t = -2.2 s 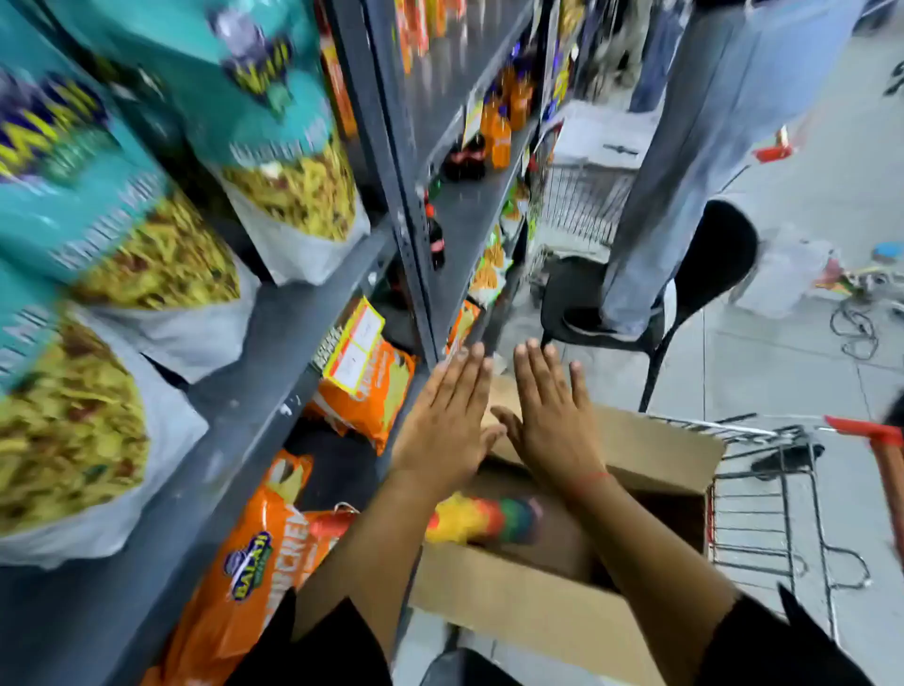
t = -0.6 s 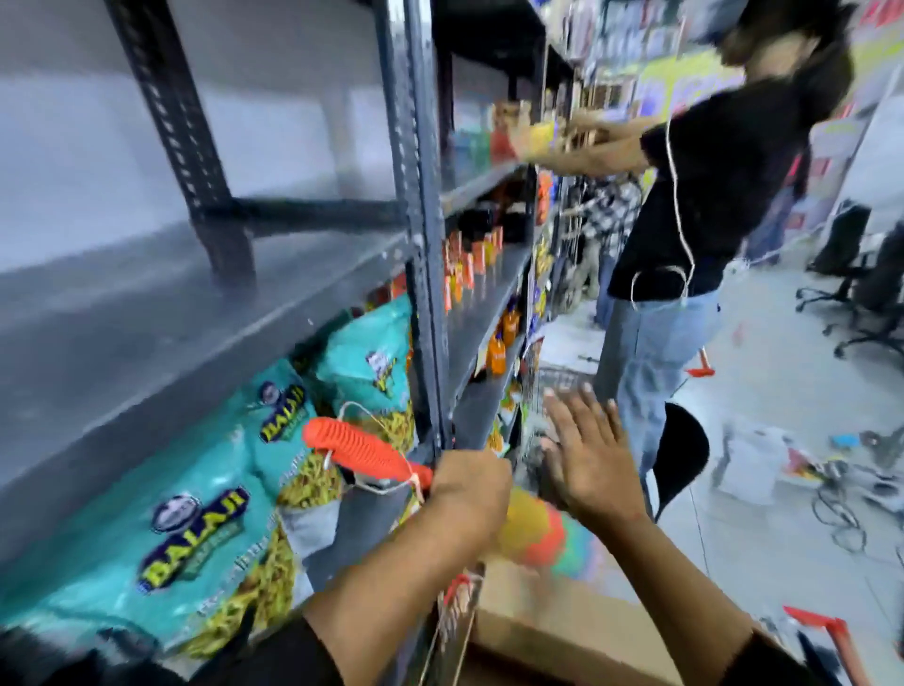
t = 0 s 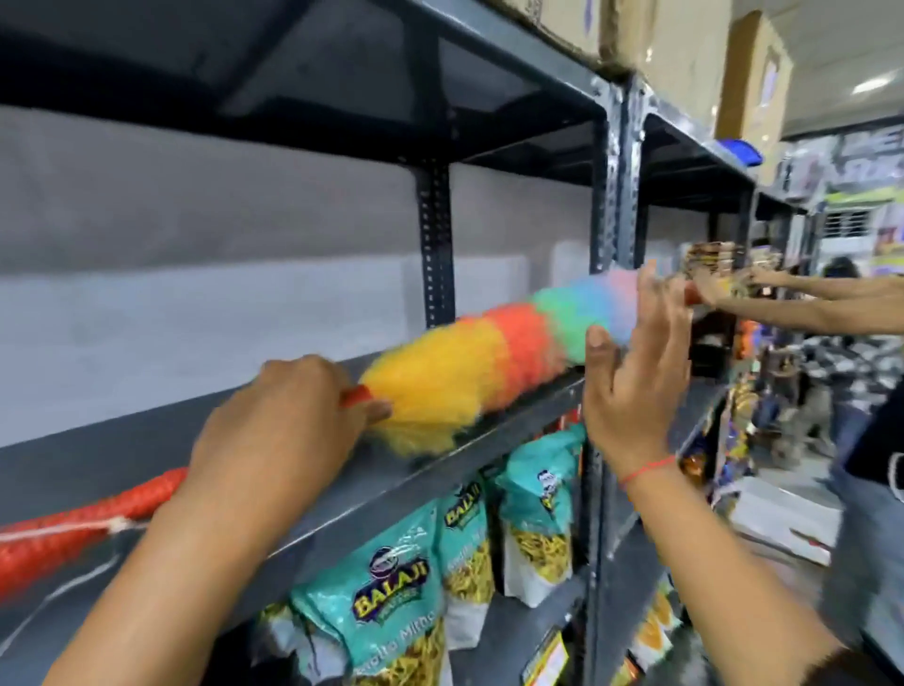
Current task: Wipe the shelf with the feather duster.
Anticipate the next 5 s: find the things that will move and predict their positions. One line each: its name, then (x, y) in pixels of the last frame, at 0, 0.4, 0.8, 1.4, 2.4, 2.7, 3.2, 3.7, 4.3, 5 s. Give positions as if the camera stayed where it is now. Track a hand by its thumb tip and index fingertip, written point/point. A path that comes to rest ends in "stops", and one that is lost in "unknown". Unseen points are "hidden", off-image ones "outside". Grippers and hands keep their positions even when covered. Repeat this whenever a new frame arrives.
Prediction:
rainbow feather duster with red handle: (427, 382) (370, 451) (369, 412) (324, 409) outside outside outside outside hidden hidden
left hand: (405, 395)/(367, 423) (320, 468)/(284, 521) (326, 444)/(303, 480) (277, 408)/(246, 434) outside outside outside unknown
right hand: (608, 317)/(648, 271) (463, 368)/(500, 333) (444, 368)/(486, 330) (445, 368)/(482, 330) (113, 442)/(228, 356) (128, 436)/(244, 353) (128, 437)/(227, 357) (76, 459)/(177, 372) outside unknown

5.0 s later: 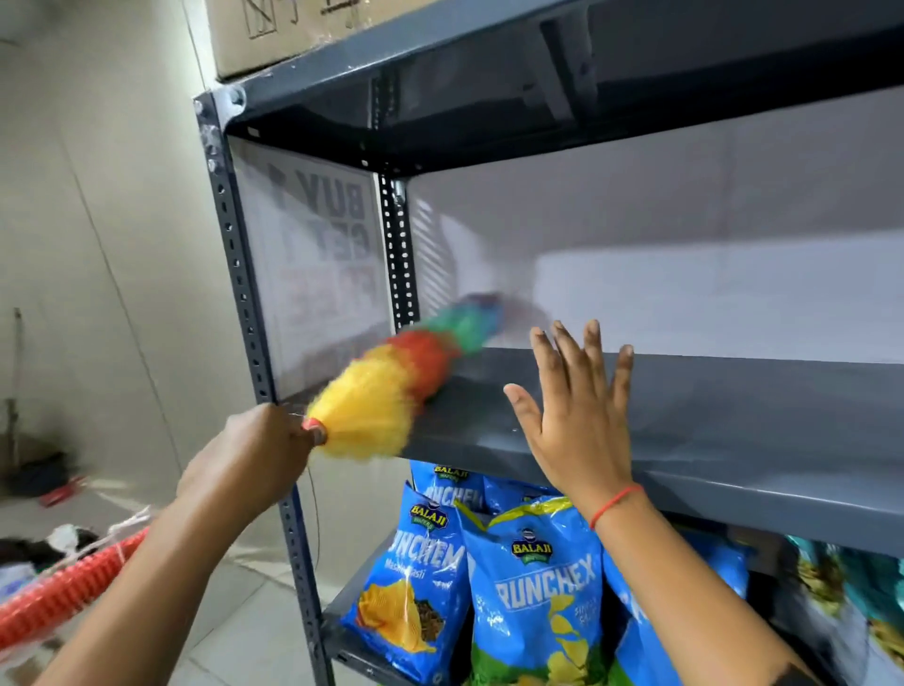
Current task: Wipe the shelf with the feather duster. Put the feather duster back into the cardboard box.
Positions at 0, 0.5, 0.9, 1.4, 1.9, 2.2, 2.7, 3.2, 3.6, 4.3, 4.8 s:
rainbow feather duster with red handle: (362, 407) (287, 398) (314, 408) (387, 412) (536, 413) (626, 416) (873, 423) outside outside outside outside
left hand: (317, 423)/(298, 461) (248, 404)/(216, 440) (268, 404)/(246, 423) (353, 414)/(336, 437) (478, 395)/(473, 408) (565, 392)/(546, 405) (789, 407)/(752, 410) outside outside outside outside
right hand: (510, 373)/(543, 330) (508, 369)/(545, 323) (513, 370)/(549, 328) (533, 364)/(571, 319) (772, 358)/(860, 311) outside outside outside outside unknown

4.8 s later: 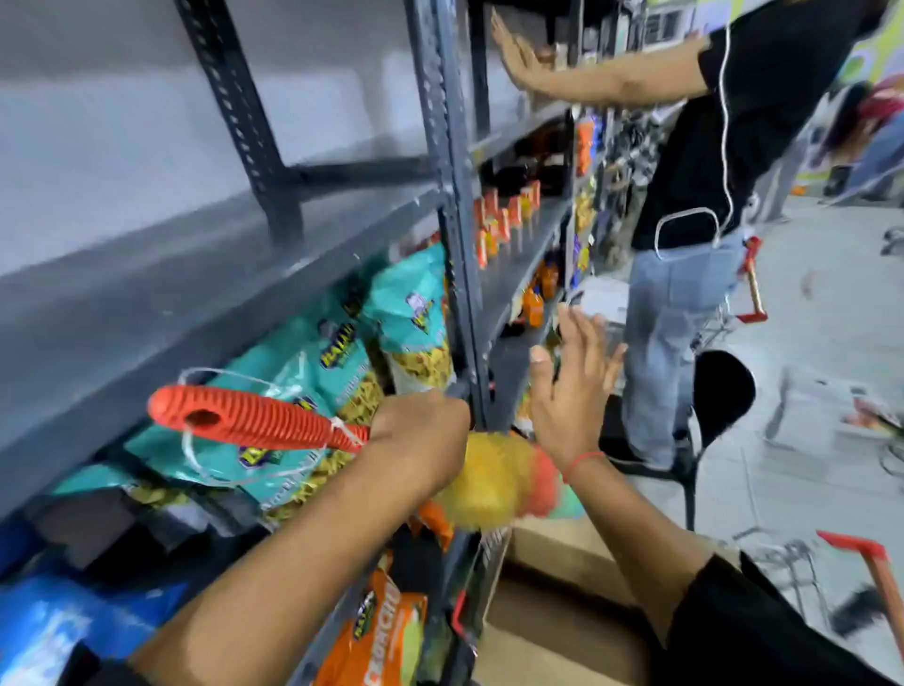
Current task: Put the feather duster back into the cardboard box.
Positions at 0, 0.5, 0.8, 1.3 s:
rainbow feather duster with red handle: (483, 478) (513, 565) (498, 584) (496, 594)
left hand: (445, 436)/(439, 417) (483, 555)/(479, 555) (469, 573)/(471, 575) (470, 600)/(478, 606)
right hand: (539, 339)/(559, 306) (521, 506)/(533, 477) (516, 550)/(525, 523) (511, 578)/(520, 552)

